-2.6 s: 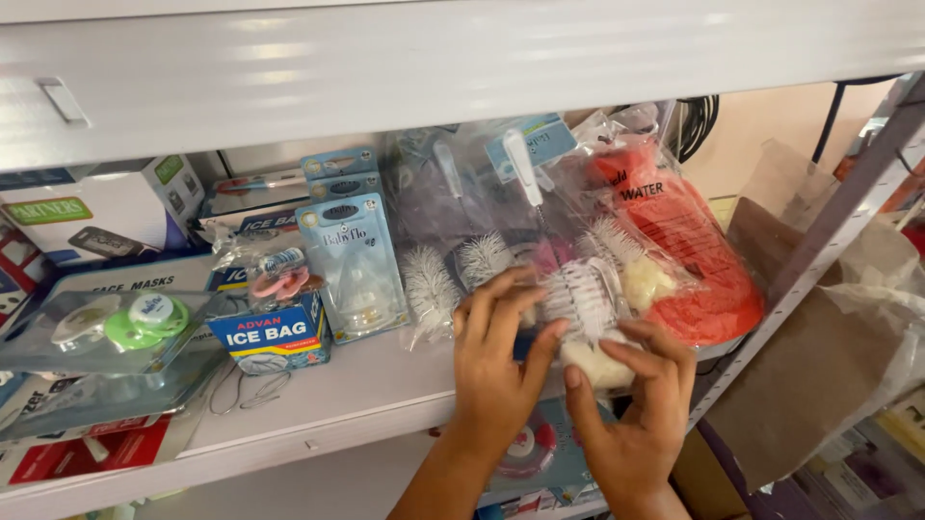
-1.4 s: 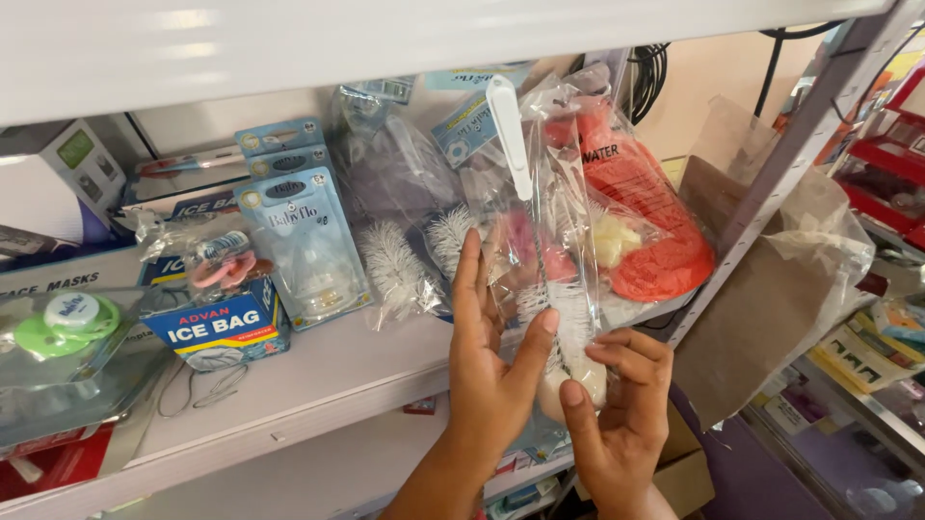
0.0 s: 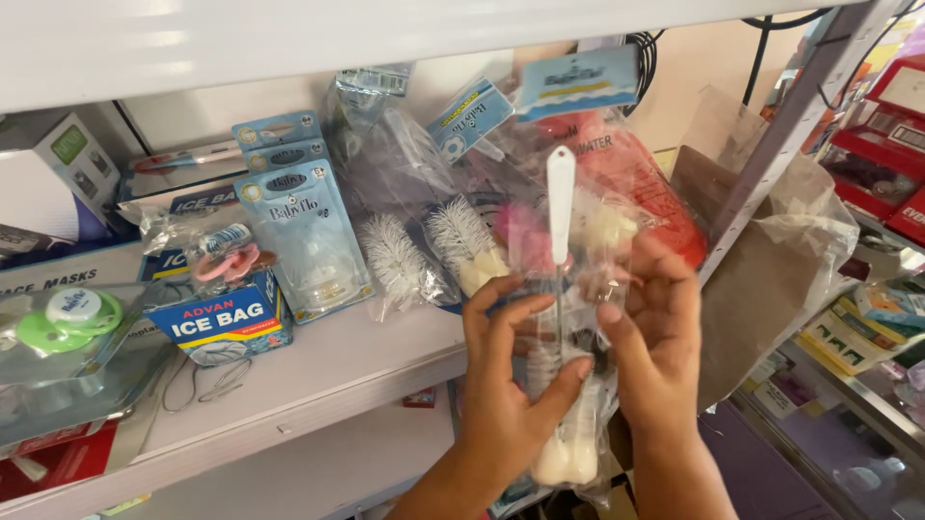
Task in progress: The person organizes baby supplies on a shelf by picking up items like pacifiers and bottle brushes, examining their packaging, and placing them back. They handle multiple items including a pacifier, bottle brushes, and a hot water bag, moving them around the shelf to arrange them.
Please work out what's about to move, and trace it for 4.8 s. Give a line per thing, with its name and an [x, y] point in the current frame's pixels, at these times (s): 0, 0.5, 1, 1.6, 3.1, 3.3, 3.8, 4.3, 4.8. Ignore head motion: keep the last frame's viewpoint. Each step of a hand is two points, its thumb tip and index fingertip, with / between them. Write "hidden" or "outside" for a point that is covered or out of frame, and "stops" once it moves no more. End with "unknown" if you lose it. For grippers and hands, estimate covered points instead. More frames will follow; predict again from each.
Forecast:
white bottle brush in bag with wave-pattern card: [564, 267] [654, 280] [735, 282] [769, 261] [764, 257] [769, 257] [761, 260] [743, 267] [762, 272]
left hand: [586, 369]/[548, 299] [635, 409]/[624, 330] [749, 235]/[710, 156] [815, 91]/[767, 70] [810, 82]/[789, 85] [825, 72]/[797, 80] [811, 83]/[790, 88] [825, 111]/[783, 89] [780, 196]/[784, 144]
right hand: [604, 308]/[645, 243] [703, 164]/[734, 108] [811, 191]/[869, 107] [842, 167]/[875, 94] [858, 156]/[892, 104] [865, 152]/[902, 102] [852, 158]/[900, 106] [846, 188]/[872, 151] [840, 218]/[882, 192]

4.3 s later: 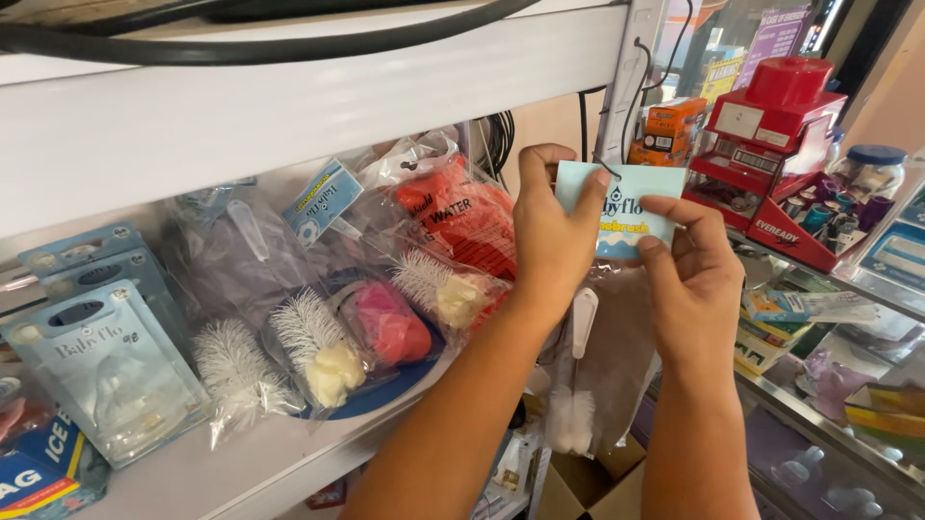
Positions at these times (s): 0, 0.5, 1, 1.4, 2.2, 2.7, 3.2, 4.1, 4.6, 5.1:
white bottle brush with yellow sponge in bag with flower card: [277, 286] [277, 286] [277, 286] [277, 286] [283, 301] [295, 324] [381, 338] [422, 362] [459, 369] [518, 388]
left hand: [603, 174]/[568, 157] [569, 264]/[555, 217] [386, 372]/[380, 370] [271, 404]/[269, 407] [271, 435]/[274, 406] [309, 415]/[223, 375] [349, 463]/[308, 367] [387, 462]/[357, 407] [426, 444]/[412, 397] [474, 434]/[450, 394]
right hand: [640, 240]/[650, 205] [631, 275]/[652, 249] [454, 356]/[453, 342] [324, 424]/[323, 374] [340, 429]/[337, 405] [387, 495]/[379, 503] outside/[359, 427] [449, 461]/[450, 370] [473, 417]/[493, 363] [541, 337]/[549, 306]

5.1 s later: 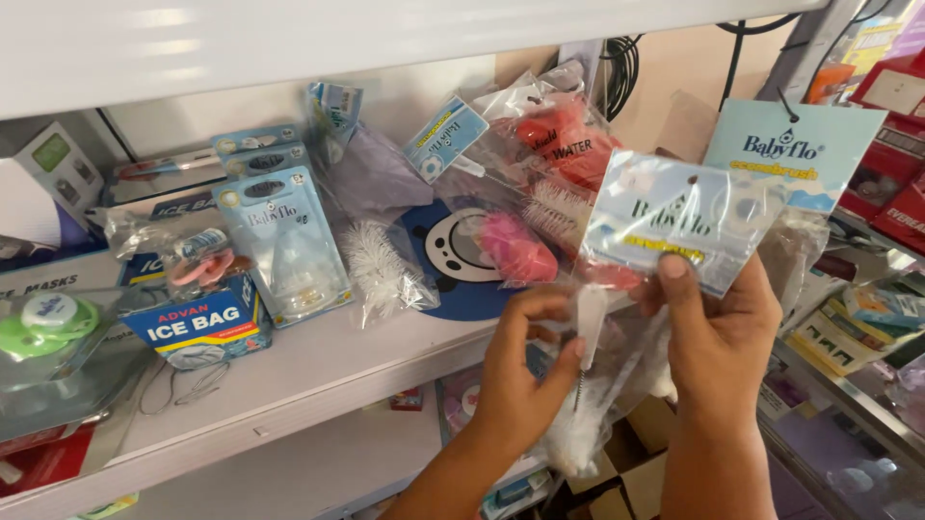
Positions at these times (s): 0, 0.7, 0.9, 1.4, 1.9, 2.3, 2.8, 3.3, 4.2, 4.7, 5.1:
white bottle brush with yellow sponge in bag with flower card: [614, 318] [713, 311] [718, 289] [719, 249] [714, 237] [710, 232] [713, 240] [745, 255] [720, 265] stops
white bottle brush with yellow sponge in bag with flower card: [517, 188] [517, 188] [517, 188] [517, 188] [517, 188] [517, 188] [517, 188] [517, 188] [517, 188] [521, 203] [539, 232]
left hand: [580, 342]/[563, 302] [721, 230]/[726, 218] [747, 212]/[739, 188] [755, 149]/[770, 93] [739, 142]/[744, 82] [731, 132]/[738, 73] [731, 150]/[739, 92] [737, 202]/[751, 155] [528, 279]/[527, 243] [539, 303]/[535, 262] [547, 300]/[532, 260]
right hand: [671, 257]/[682, 232] [804, 236]/[878, 181] [793, 228]/[797, 192] [804, 169]/[813, 111] [784, 153]/[800, 91] [782, 144]/[798, 80] [789, 162]/[809, 100] [811, 204]/[827, 160] [591, 264]/[628, 212] [569, 285]/[611, 221] [615, 297]/[651, 263]

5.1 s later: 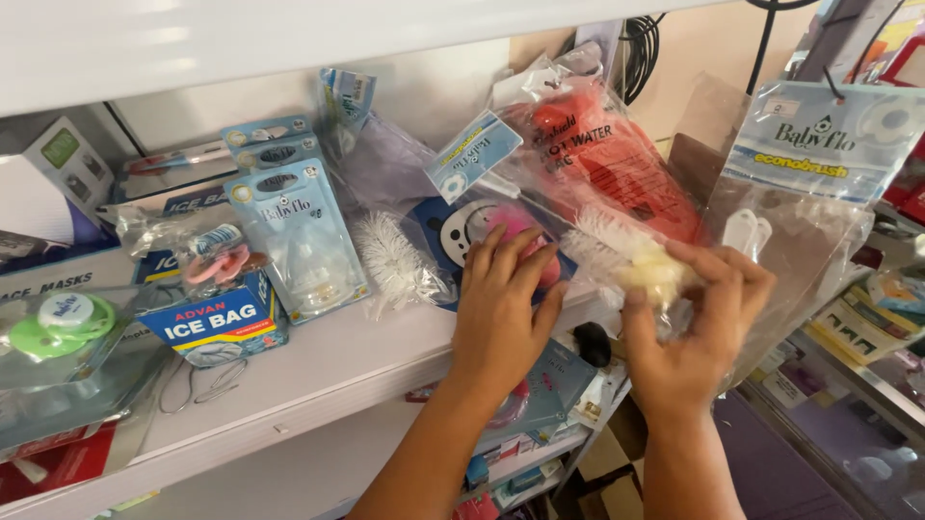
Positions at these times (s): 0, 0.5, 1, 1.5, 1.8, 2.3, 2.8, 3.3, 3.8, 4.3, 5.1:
white bottle brush with yellow sponge in bag with flower card: [556, 217] [554, 231] [559, 282] [629, 316] [581, 339] [547, 340] [539, 360] [578, 344] [622, 242] [654, 252] [738, 337]
left hand: [564, 288]/[550, 246] [598, 277]/[552, 201] [559, 319]/[570, 277] [549, 403]/[566, 353] [549, 426]/[574, 367] [502, 350]/[521, 312] [522, 368]/[530, 318] [559, 372]/[522, 285] [580, 400]/[544, 300] [600, 403]/[575, 313] [736, 279]/[751, 229]
right hand: [636, 285]/[676, 250] [652, 364]/[686, 328] [611, 358]/[634, 313] [608, 327]/[641, 283] [611, 297]/[620, 261] [590, 327]/[572, 312] [544, 364]/[550, 314] [604, 311]/[594, 278] [717, 152]/[719, 132] [746, 146]/[737, 125] [832, 265]/outside

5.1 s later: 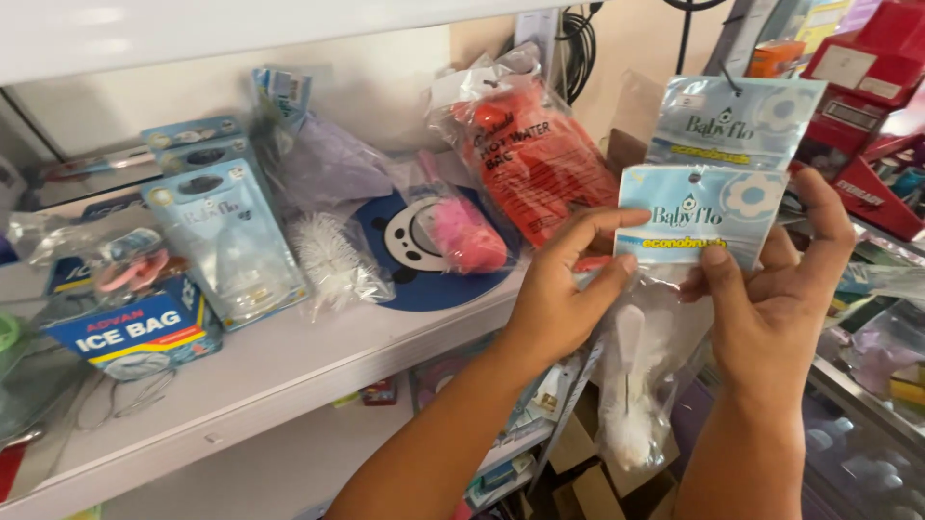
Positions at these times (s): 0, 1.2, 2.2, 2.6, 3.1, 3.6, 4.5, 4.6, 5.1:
white bottle brush with yellow sponge in bag with flower card: [650, 318] [668, 246] stops
pink bottle brush in bag: [454, 221] [454, 221] [454, 221] [454, 221] [454, 221] [456, 220] [487, 265] [485, 255] [488, 245]
left hand: [633, 262]/[642, 216] [697, 159]/[694, 80] [569, 272]/[574, 205] [449, 297]/[441, 254] [413, 295]/[404, 292] [439, 285]/[441, 240] [478, 270]/[412, 215] [477, 265]/[406, 213] [501, 275]/[482, 233]
right hand: [711, 244]/[808, 179] [743, 132]/[741, 89] [596, 247]/[597, 229] [467, 283]/[456, 266] [438, 280]/[457, 236] [458, 278]/[471, 226] [594, 378]/[611, 352] [625, 382]/[638, 348] [593, 371]/[583, 323]

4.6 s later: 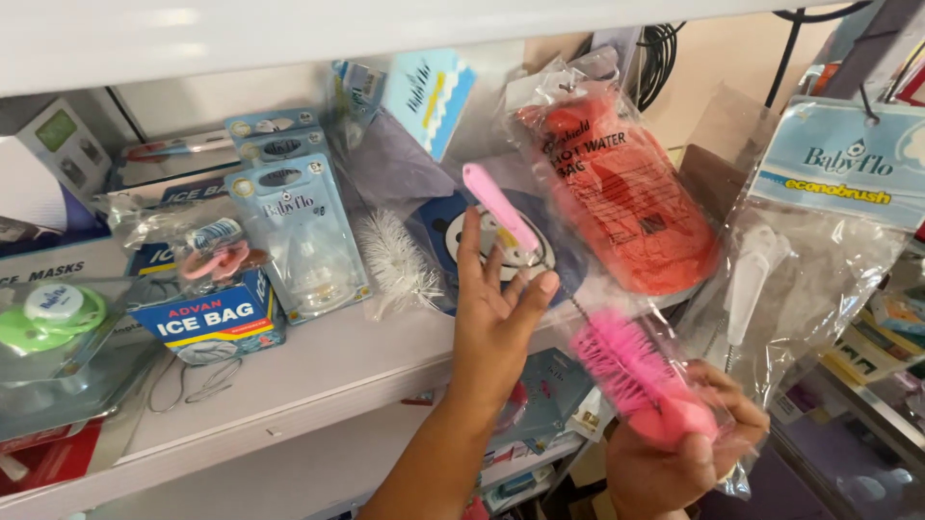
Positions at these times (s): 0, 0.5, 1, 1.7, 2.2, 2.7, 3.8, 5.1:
pink bottle brush in bag: [549, 267] [552, 255] [637, 310] [643, 367] [667, 340] [681, 392] [821, 292] [805, 296]
left hand: [549, 282]/[474, 216] [576, 297]/[557, 248] [622, 392]/[625, 356] [627, 390]/[620, 348] [652, 397]/[681, 321] [707, 418]/[708, 346] [790, 193]/[843, 104] [753, 262]/[785, 189]
right hand: [710, 433]/[721, 393] [661, 408]/[650, 353] [677, 347]/[680, 308] [729, 316]/[770, 298] [698, 368]/[680, 299] [755, 327]/[738, 301] [888, 172]/[919, 125] [860, 253]/[899, 229]

